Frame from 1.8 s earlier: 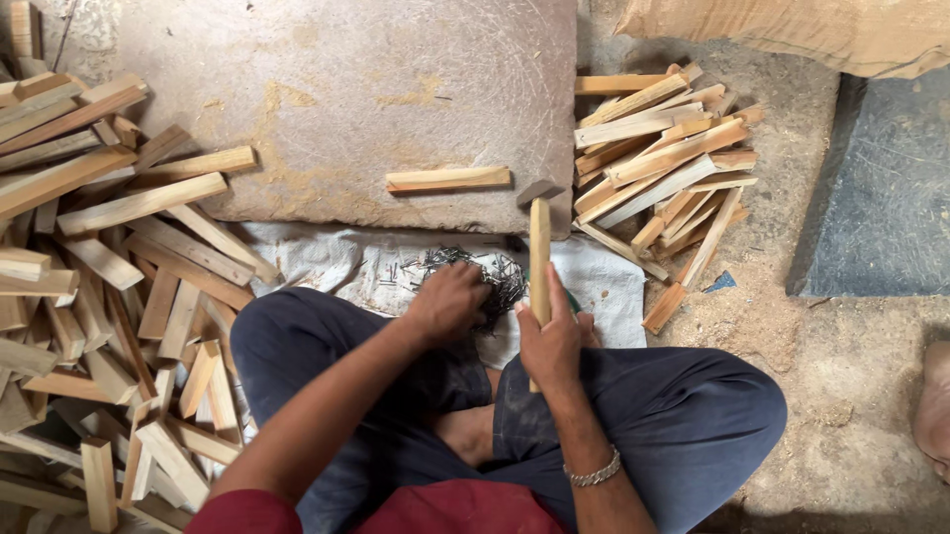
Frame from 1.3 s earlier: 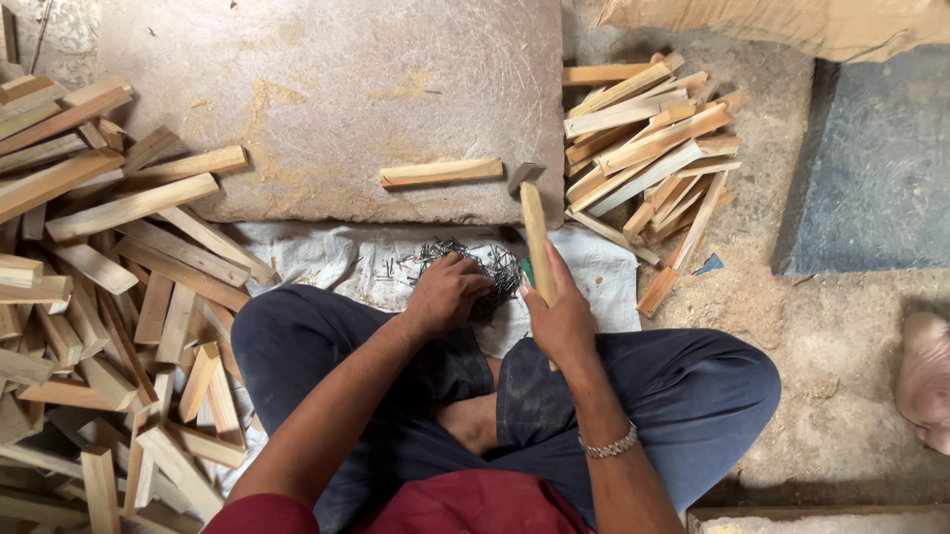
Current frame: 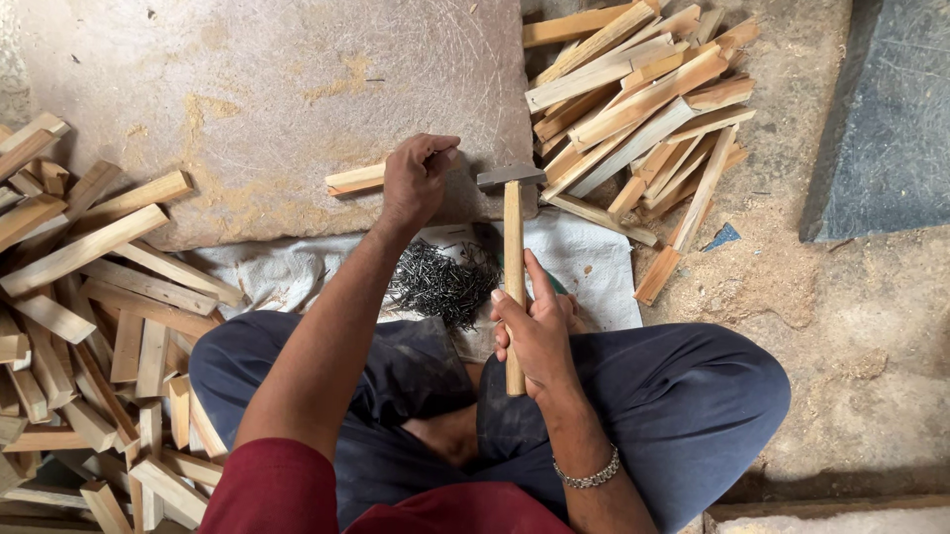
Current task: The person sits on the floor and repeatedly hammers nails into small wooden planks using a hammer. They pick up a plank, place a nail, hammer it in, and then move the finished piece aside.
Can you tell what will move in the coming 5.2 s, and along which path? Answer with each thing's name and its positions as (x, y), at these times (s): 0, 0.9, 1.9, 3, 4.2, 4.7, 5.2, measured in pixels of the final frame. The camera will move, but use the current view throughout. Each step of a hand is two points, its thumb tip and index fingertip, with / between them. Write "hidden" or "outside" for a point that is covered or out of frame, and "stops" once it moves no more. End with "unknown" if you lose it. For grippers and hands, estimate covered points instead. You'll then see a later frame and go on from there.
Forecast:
hammer with wooden handle: (514, 252) (509, 203) (545, 151) (500, 268) (511, 256) (506, 260) (514, 261)
pale wooden plank with orange edge: (389, 174) (394, 172) (404, 170) (405, 168) (729, 191) stops
light wooden plank: (181, 271) (181, 271) (181, 271) (181, 271) (181, 270) (182, 225) (389, 179)
left hand: (448, 148)/(455, 145) (466, 158)/(442, 110) (442, 155)/(417, 96) (391, 180)/(378, 124) (222, 279)/(221, 274) (209, 225)/(213, 207) (411, 187)/(416, 160)
right hand: (495, 296)/(523, 253) (491, 277)/(520, 225) (499, 256)/(533, 214) (484, 306)/(511, 258) (498, 288)/(520, 244) (494, 291)/(515, 245) (497, 300)/(525, 256)

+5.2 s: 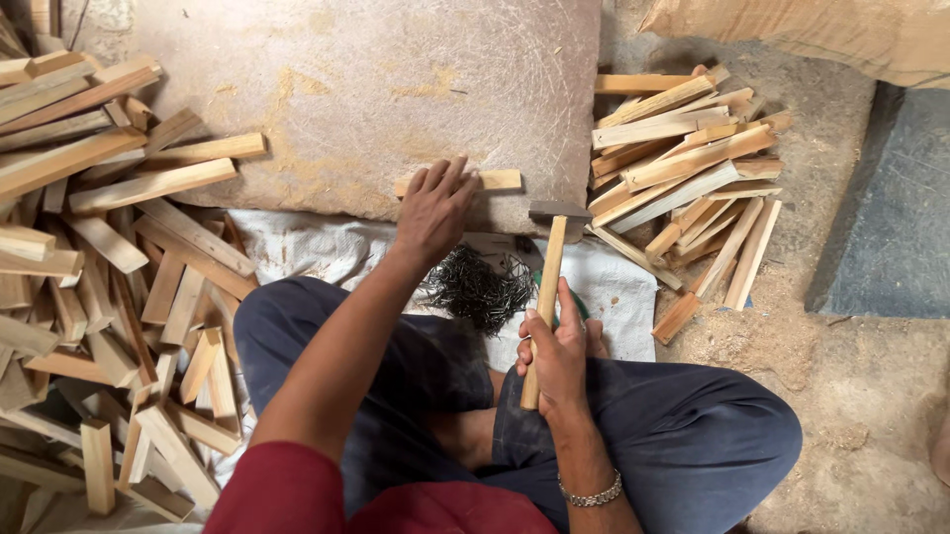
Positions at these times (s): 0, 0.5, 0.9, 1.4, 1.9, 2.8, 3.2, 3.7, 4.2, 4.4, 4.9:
hammer with wooden handle: (549, 282) (560, 263) (554, 260) (552, 279) (545, 280) (549, 281) (555, 238) (566, 209) (578, 225) (542, 246) (555, 287)
light wooden plank: (459, 182) (447, 185) (447, 185) (447, 185) (447, 185) (438, 187) (441, 186) (441, 185) (445, 185) (445, 186) (452, 180)
small dark nail: hidden hidden hidden (490, 281) (484, 190) (492, 182) (506, 182) (509, 183) hidden hidden hidden
left hand: (463, 197)/(473, 173) (493, 306)/(492, 300) (502, 302)/(504, 296) (488, 278)/(492, 273) (489, 189)/(489, 191) (497, 180)/(499, 174) (505, 187)/(490, 139) (509, 189)/(486, 130) (485, 185)/(473, 126) (487, 184)/(475, 127) (506, 158)/(518, 131)
right hand: (529, 315)/(557, 280) (532, 299)/(574, 261) (531, 300)/(566, 258) (528, 311)/(559, 272) (523, 311)/(554, 276) (524, 317)/(557, 281) (531, 297)/(566, 251) (534, 283)/(567, 241) (536, 284)/(560, 251) (528, 288)/(554, 246) (532, 315)/(566, 277)

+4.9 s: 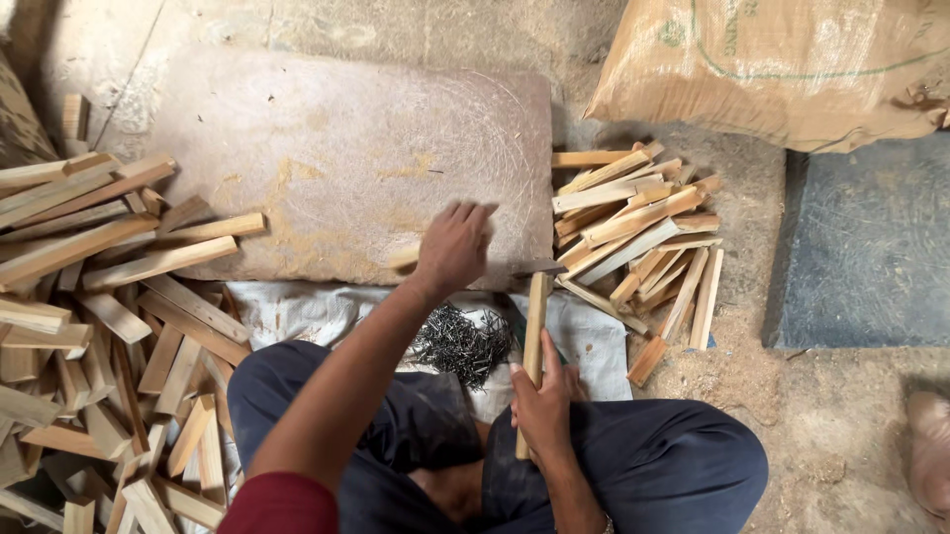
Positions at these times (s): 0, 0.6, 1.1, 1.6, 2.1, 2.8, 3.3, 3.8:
hammer with wooden handle: (533, 340) (531, 341) (519, 293) (531, 336) (524, 335) (522, 338) (524, 337) (532, 278)
small dark nail: hidden hidden hidden (459, 324) (464, 294) (472, 241) (476, 244) (485, 244)
left hand: (481, 226)/(490, 203) (415, 267)/(394, 250) (474, 360)/(471, 359) (457, 326)/(459, 320) (462, 293)/(464, 290) (468, 238)/(474, 231) (476, 241)/(480, 233) (484, 249)/(467, 201)
right hand: (513, 367)/(542, 330) (511, 370)/(544, 331) (505, 326)/(533, 283) (512, 370)/(538, 332) (507, 370)/(531, 334) (502, 374)/(526, 338) (502, 376)/(528, 339) (511, 343)/(538, 300)

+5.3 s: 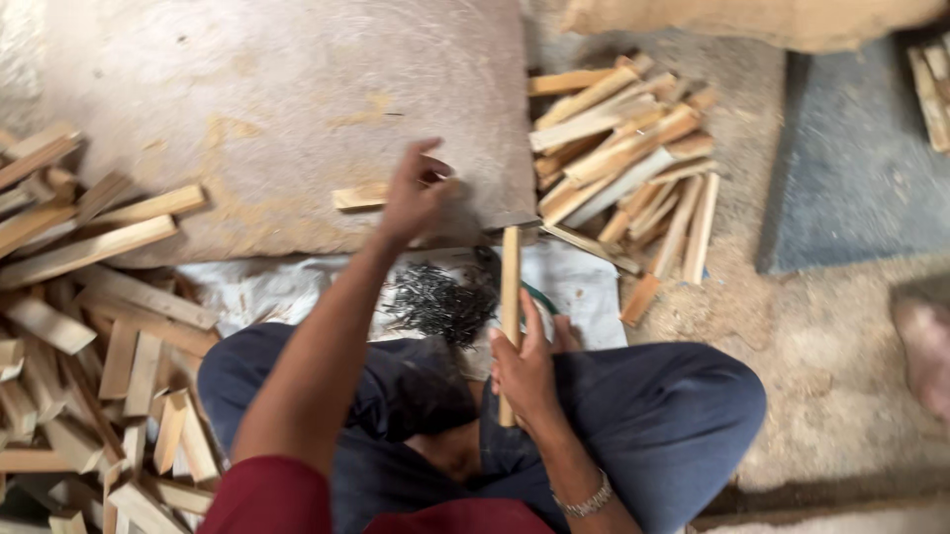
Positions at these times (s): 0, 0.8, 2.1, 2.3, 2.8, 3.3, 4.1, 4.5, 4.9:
hammer with wooden handle: (511, 297) (504, 289) (504, 293) (502, 293) (507, 288) (501, 254) (508, 285) stops
light wooden plank: (392, 194) (646, 195) stops
wooden plank with orange grain: (89, 252) (89, 252) (409, 202) (412, 199) (396, 202) stops
small dark nail: hidden hidden hidden hidden hidden hidden (428, 232) (438, 184) (442, 191)
left hand: (445, 185)/(435, 140) (633, 230)/(653, 167) (407, 190)/(415, 187) (415, 190)/(420, 189) (460, 319)/(455, 314) (461, 295)/(463, 288) (433, 228)/(430, 233) (440, 178)/(443, 169) (445, 185)/(448, 177)
right hand: (492, 335)/(521, 292) (497, 324)/(516, 285) (489, 328)/(513, 286) (486, 328)/(511, 287) (490, 328)/(517, 284) (485, 290)/(513, 243) (492, 316)/(513, 280) (489, 321)/(511, 285) (491, 325)/(513, 287)

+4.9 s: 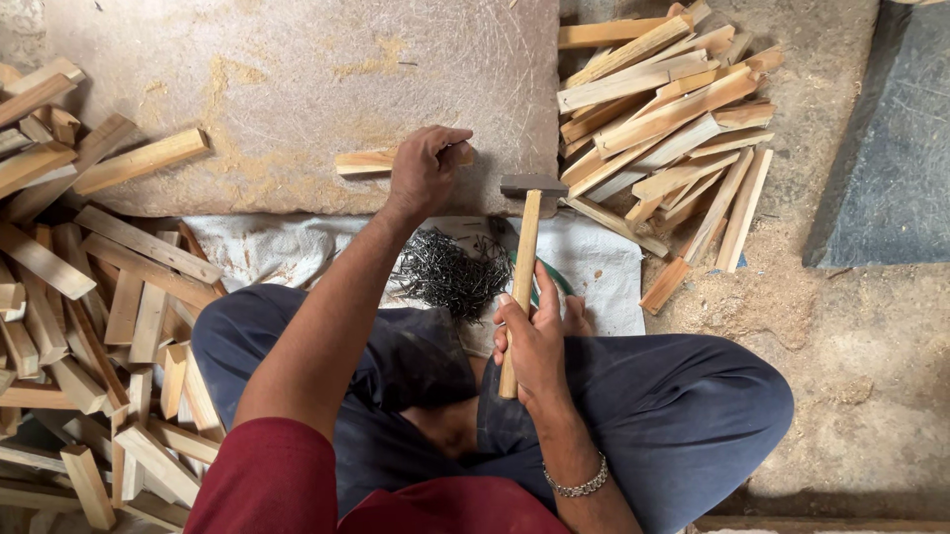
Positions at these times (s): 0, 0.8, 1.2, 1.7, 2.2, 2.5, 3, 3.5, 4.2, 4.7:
hammer with wooden handle: (524, 264) (510, 197) (515, 190) (551, 167) (525, 260) (522, 254) (520, 258) (521, 256) (527, 244) (515, 258)
wooden plank with orange grain: (402, 159) (399, 157) (401, 157) (403, 158) (400, 155) (434, 101) (407, 154) (400, 158) stops
small dark nail: hidden hidden hidden hidden hidden hidden hidden hidden (444, 230) (438, 186)
left hand: (464, 143)/(468, 135) (478, 157)/(454, 93) (481, 158)/(452, 91) (456, 152)/(436, 85) (468, 155)/(475, 109) (439, 75)/(437, 46) (390, 170)/(351, 153) (460, 279)/(458, 273) (442, 231)/(444, 232) (436, 187)/(436, 175)
right hand: (501, 299)/(529, 260) (495, 265)/(524, 211) (499, 260)/(525, 208) (512, 254)/(554, 211) (506, 294)/(536, 247) (502, 292)/(532, 246) (497, 296)/(531, 249) (500, 291)/(533, 245) (508, 283)/(542, 236) (495, 294)/(527, 251)

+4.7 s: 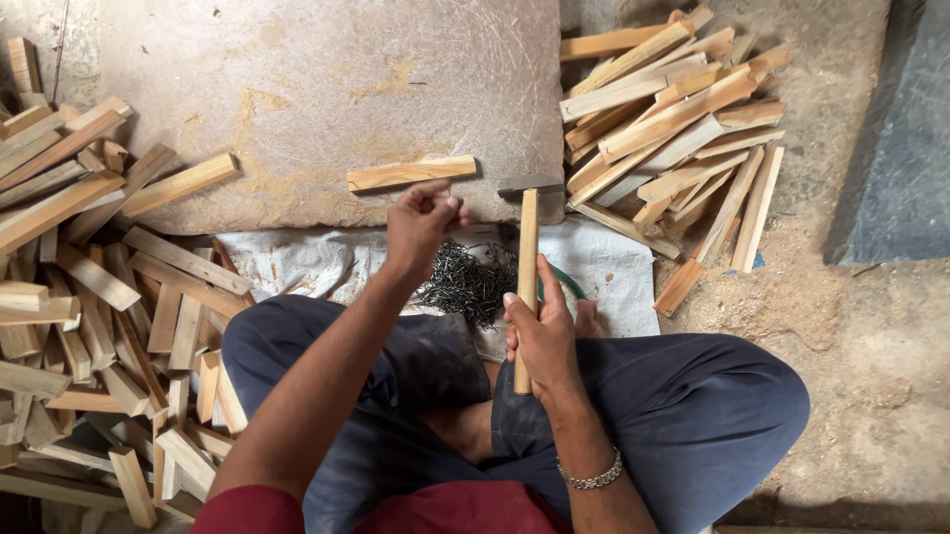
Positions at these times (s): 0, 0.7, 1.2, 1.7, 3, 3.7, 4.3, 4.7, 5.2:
hammer with wooden handle: (527, 264) (525, 264) (529, 262) (513, 212) (512, 220) (513, 273) (526, 266) stops
wooden plank with orange grain: (413, 174) (409, 177) (409, 176) (414, 175) (423, 175) (460, 144) (710, 159) stops
yellowish wooden plank: (180, 185) (180, 185) (180, 185) (180, 185) (180, 185) (180, 185) (180, 185) (177, 183) (375, 144)
small dark nail: (451, 197) (465, 164) (471, 166) (484, 165) hidden hidden hidden hidden hidden
left hand: (450, 198)/(449, 187) (462, 152)/(471, 152) (475, 158)/(479, 159) (482, 169)/(463, 116) (458, 163)/(445, 102) (440, 161)/(431, 115) (357, 187)/(360, 163) (234, 170)/(245, 154) (366, 147)/(358, 112)
right hand: (507, 299)/(538, 256) (503, 300)/(533, 258) (507, 302)/(539, 258) (499, 271)/(528, 219) (505, 276)/(523, 228) (495, 306)/(524, 265) (514, 297)/(538, 255) stops

